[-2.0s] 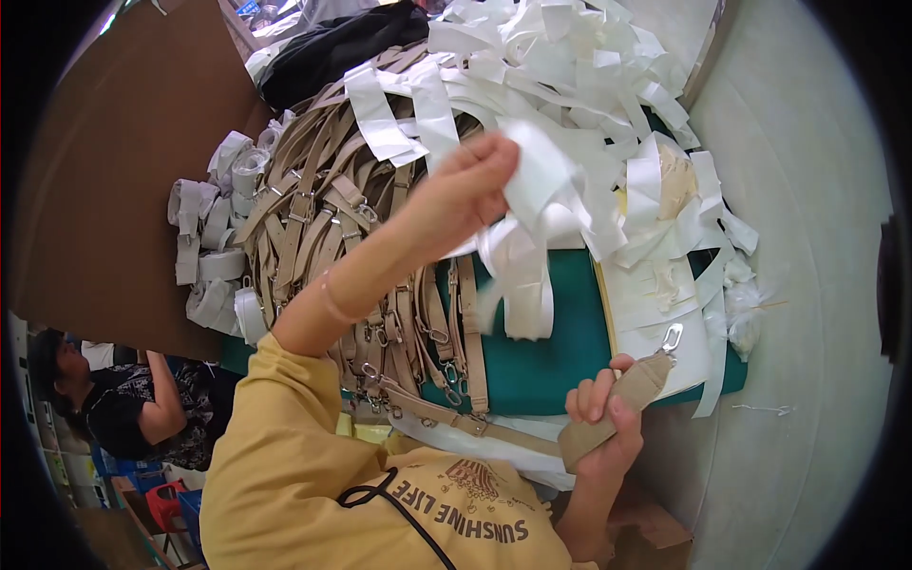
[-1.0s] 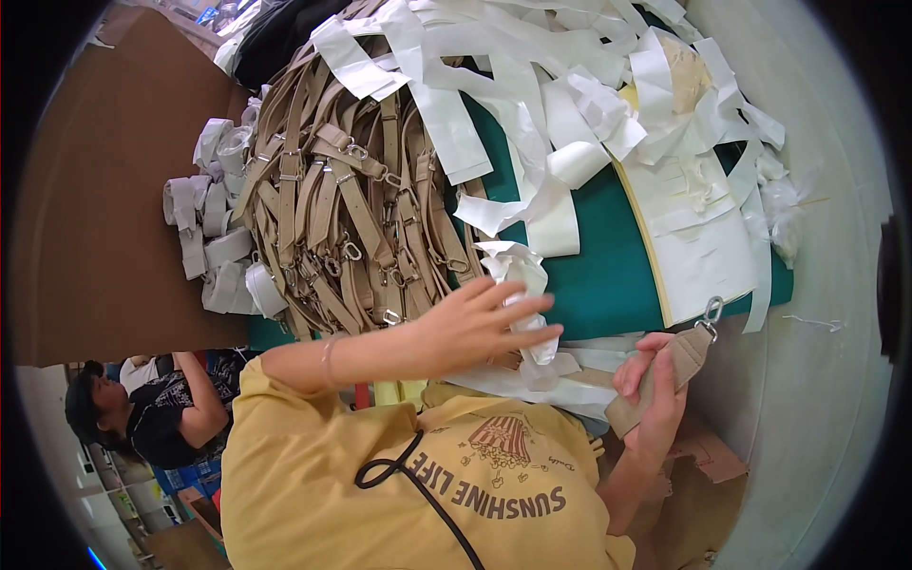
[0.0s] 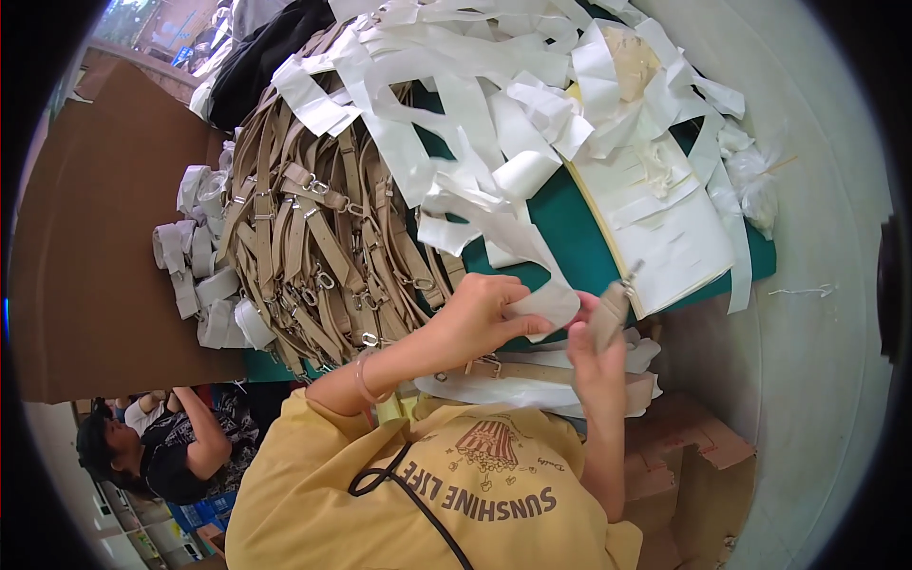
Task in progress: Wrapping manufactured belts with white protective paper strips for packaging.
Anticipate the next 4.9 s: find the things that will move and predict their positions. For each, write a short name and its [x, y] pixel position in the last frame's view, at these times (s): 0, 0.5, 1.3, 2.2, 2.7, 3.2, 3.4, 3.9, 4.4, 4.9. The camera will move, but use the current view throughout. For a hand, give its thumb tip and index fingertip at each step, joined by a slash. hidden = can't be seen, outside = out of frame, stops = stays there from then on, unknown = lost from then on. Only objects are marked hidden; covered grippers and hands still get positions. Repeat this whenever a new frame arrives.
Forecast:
tan belt with metal clasps: [601, 331] [582, 376] [611, 366] [636, 393] [636, 421] [658, 405] [675, 395] [661, 392] [666, 359] [799, 444]
white paper sleeve strip: [499, 228] [502, 219] [566, 218] [519, 184] [534, 234] [532, 225] [528, 217] [520, 209] [524, 198] [433, 357]
left hand: [540, 326]/[521, 312] [540, 335]/[526, 329] [642, 158]/[640, 153] [595, 278]/[583, 267] [644, 286]/[632, 283] [635, 303]/[628, 298] [621, 308]/[622, 300] [591, 318]/[631, 285] [593, 304]/[633, 287] [644, 482]/[713, 397]
right hand: [582, 315]/[576, 309] [593, 302]/[580, 305] [655, 285]/[645, 281] [691, 355]/[663, 316] [667, 353]/[657, 332] [648, 324]/[648, 337] [639, 323]/[643, 345] [627, 313]/[619, 334] [664, 382]/[691, 337] [821, 504]/[815, 499]

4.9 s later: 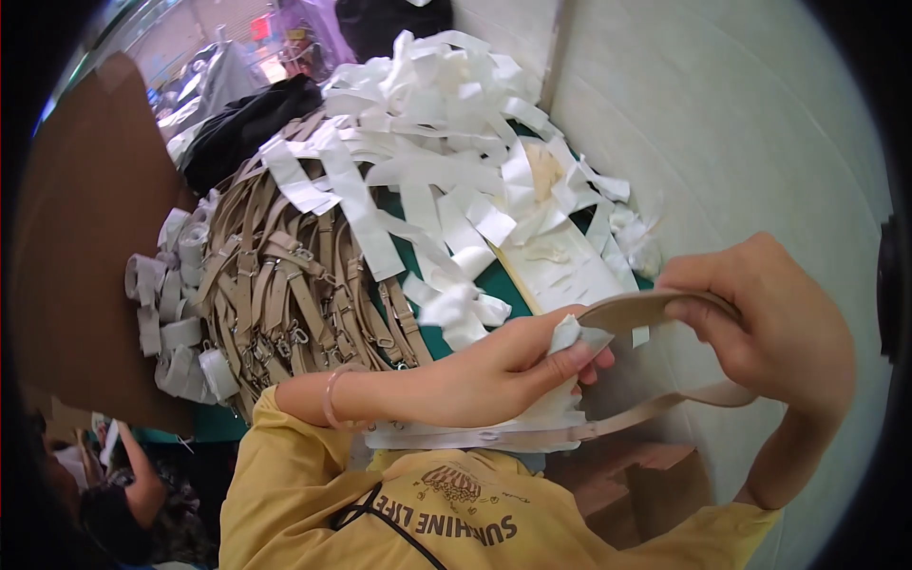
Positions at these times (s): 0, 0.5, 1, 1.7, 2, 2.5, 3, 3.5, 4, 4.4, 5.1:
tan belt with metal clasps: [663, 305] [442, 426] [228, 430] [396, 409] [406, 447] [374, 401] [359, 406] [271, 365] [247, 412] [282, 397] [350, 411]
white paper sleeve strip: [463, 313] [328, 502] [235, 450] [368, 440] [387, 431] [359, 426] [343, 423] [294, 395] [251, 444] [292, 413] [295, 426]
left hand: [592, 359]/[614, 321] [223, 525]/[221, 508] [151, 498]/[137, 492] [391, 435]/[358, 383] [413, 439]/[379, 373] [418, 464]/[350, 356] [371, 438]/[347, 390] [314, 410]/[270, 367] [248, 455]/[229, 379] [290, 434]/[292, 400] [304, 433]/[281, 420]
right hand: [697, 318]/[688, 316] [565, 401]/[506, 344] [271, 353]/[217, 370] [423, 422]/[357, 408] [415, 410]/[362, 405] [400, 397]/[356, 392] [368, 413]/[322, 402] [247, 362]/[225, 357] [239, 384]/[234, 376] [274, 402]/[251, 388] [435, 406]/[394, 397]

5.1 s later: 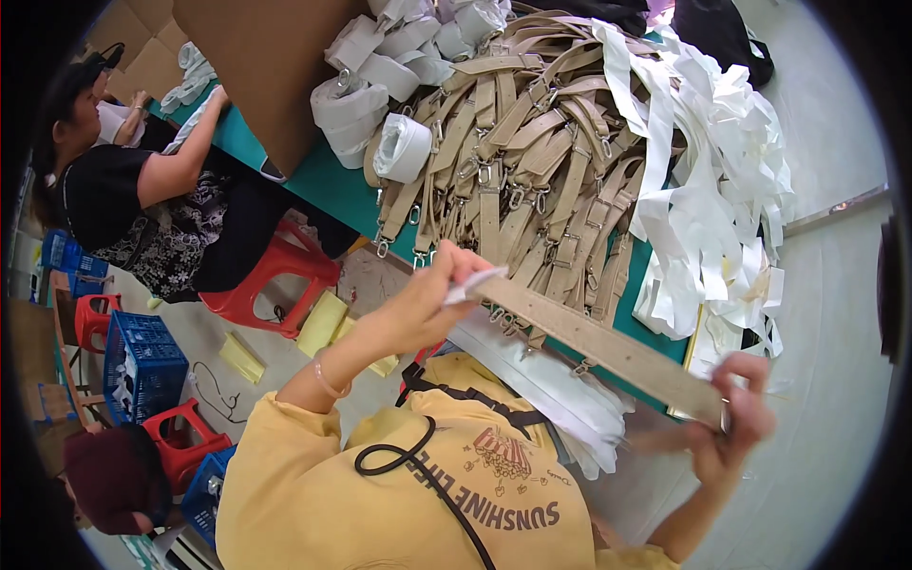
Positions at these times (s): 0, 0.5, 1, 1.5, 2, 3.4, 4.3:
tan belt with metal clasps: [606, 349] [634, 369] [626, 398] [580, 360] [537, 340] [594, 353] [592, 354]
white paper sleeve strip: [470, 288] [520, 342] [539, 338] [546, 348] [506, 338] [579, 347] [568, 349]
left hand: [467, 301]/[467, 271] [529, 391]/[563, 290] [537, 378]/[572, 292] [553, 384]/[589, 320] [524, 364]/[531, 301] [582, 386]/[626, 291] [579, 376]/[611, 294]
right hand: [686, 412]/[709, 395] [728, 434]/[722, 398] [733, 406]/[725, 382] [633, 404]/[621, 363] [550, 374]/[561, 339] [652, 371]/[631, 345] [656, 372]/[636, 353]

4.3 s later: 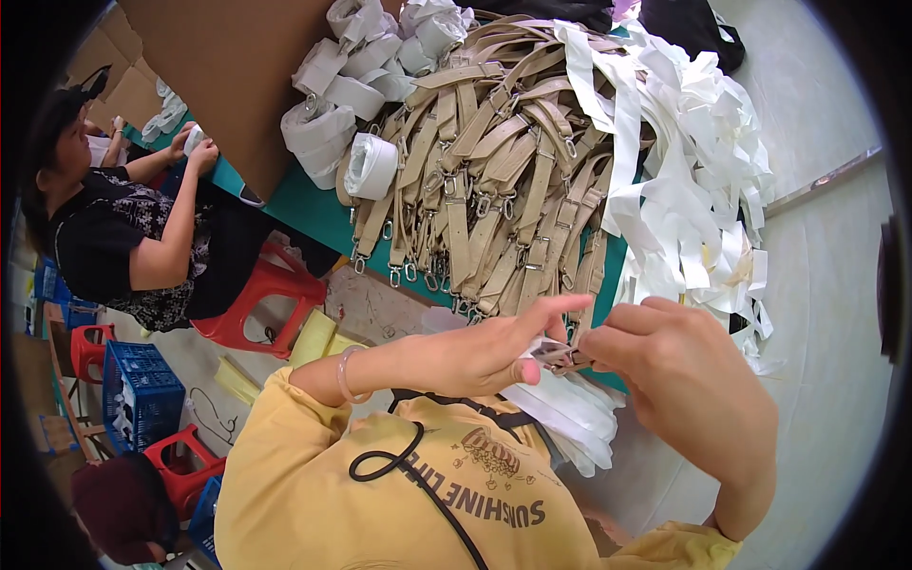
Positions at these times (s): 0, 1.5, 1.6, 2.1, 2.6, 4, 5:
tan belt with metal clasps: [561, 356] [669, 383] [686, 376] hidden hidden hidden hidden
white paper sleeve strip: [539, 352] [645, 394] [670, 389] [685, 478] [575, 406] hidden hidden
tan belt with metal clasps: hidden hidden hidden hidden hidden [553, 369] [572, 364]
white paper sleeve strip: hidden hidden hidden hidden hidden [664, 355] [637, 97]
left hand: [551, 378]/[580, 295] [663, 444]/[685, 339] [690, 418]/[687, 330] [679, 501]/[709, 464] [690, 323]/[694, 314] [630, 348]/[639, 342] outside
right hand: [625, 369]/[602, 353] [675, 441]/[716, 349] [634, 480]/[723, 354] [657, 466]/[652, 444] [600, 390]/[598, 397] [555, 411]/[568, 389] [573, 357]/[553, 311]

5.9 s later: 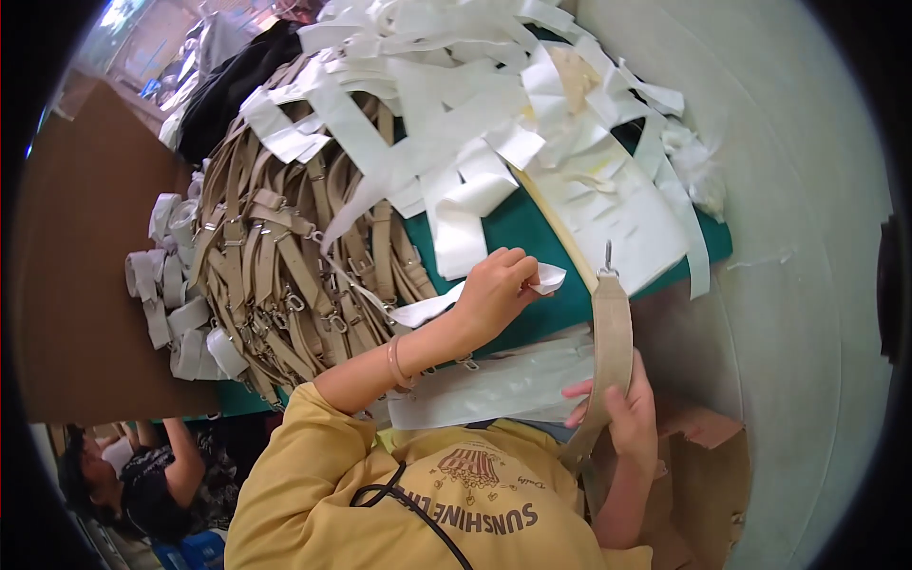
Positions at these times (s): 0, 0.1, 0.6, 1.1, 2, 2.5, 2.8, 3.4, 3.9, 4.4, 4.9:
tan belt with metal clasps: [610, 356] [604, 363] [593, 370] [586, 358] [565, 333] [623, 344] [657, 413] hidden [108, 445] [266, 557] [515, 324]
white paper sleeve strip: [420, 309] [419, 301] [424, 291] [422, 289] [360, 280] [351, 278] [344, 321] [138, 492] [280, 537] [255, 445] [412, 375]
left hand: [537, 292]/[526, 283] [544, 301]/[535, 291] [544, 310]/[541, 296] [547, 310]/[540, 298] [522, 325]/[542, 298] [573, 351]/[588, 304] [599, 343]/[635, 309] [105, 510]/[75, 485] [243, 458]/[221, 433] [312, 352]/[307, 320] [385, 339]/[419, 320]
right hand: [613, 377]/[594, 355] [613, 374]/[597, 358] [606, 358]/[596, 354] [596, 343]/[586, 341] [572, 314]/[588, 310] [628, 295]/[650, 300] [635, 308]/[652, 305] unknown

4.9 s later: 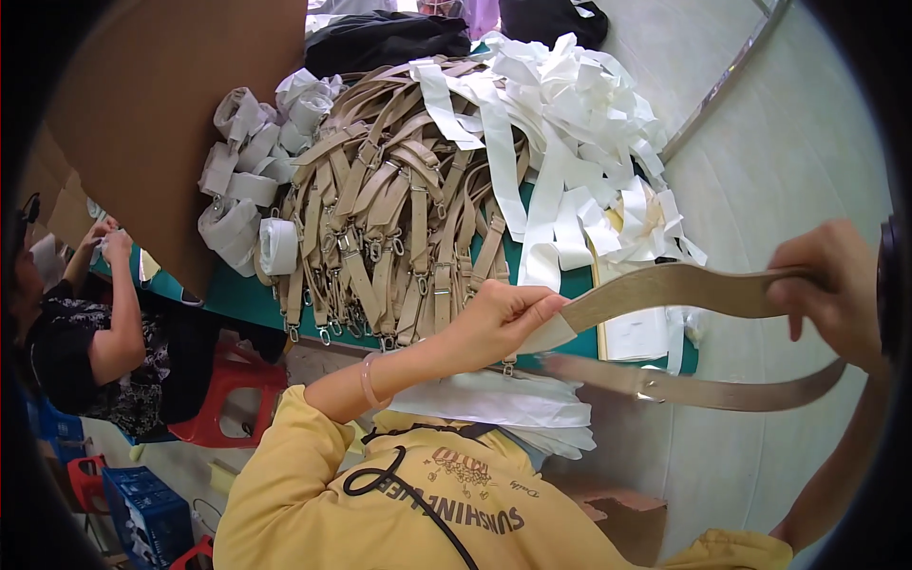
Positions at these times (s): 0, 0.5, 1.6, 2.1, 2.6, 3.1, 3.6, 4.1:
tan belt with metal clasps: [698, 288] [622, 405] [528, 477] [517, 476] [500, 462] [491, 459] [498, 442] [492, 435]
white paper sleeve strip: [546, 335] [487, 442] [472, 438] [462, 442] [464, 438] [448, 440] [459, 428] [464, 425]
left hand: [553, 301]/[564, 302] [489, 467]/[532, 438] [466, 454]/[495, 418] [474, 429]/[469, 434] [479, 422]/[472, 430] [462, 429]/[461, 432] [462, 440]/[461, 415] [456, 442]/[476, 399]
right hand: [772, 280]/[769, 284] [730, 404]/[705, 383] [564, 498]/[562, 502] [559, 490]/[558, 492] [512, 473]/[512, 470] [504, 458]/[497, 462] [512, 439]/[507, 447] [505, 423]/[501, 437]

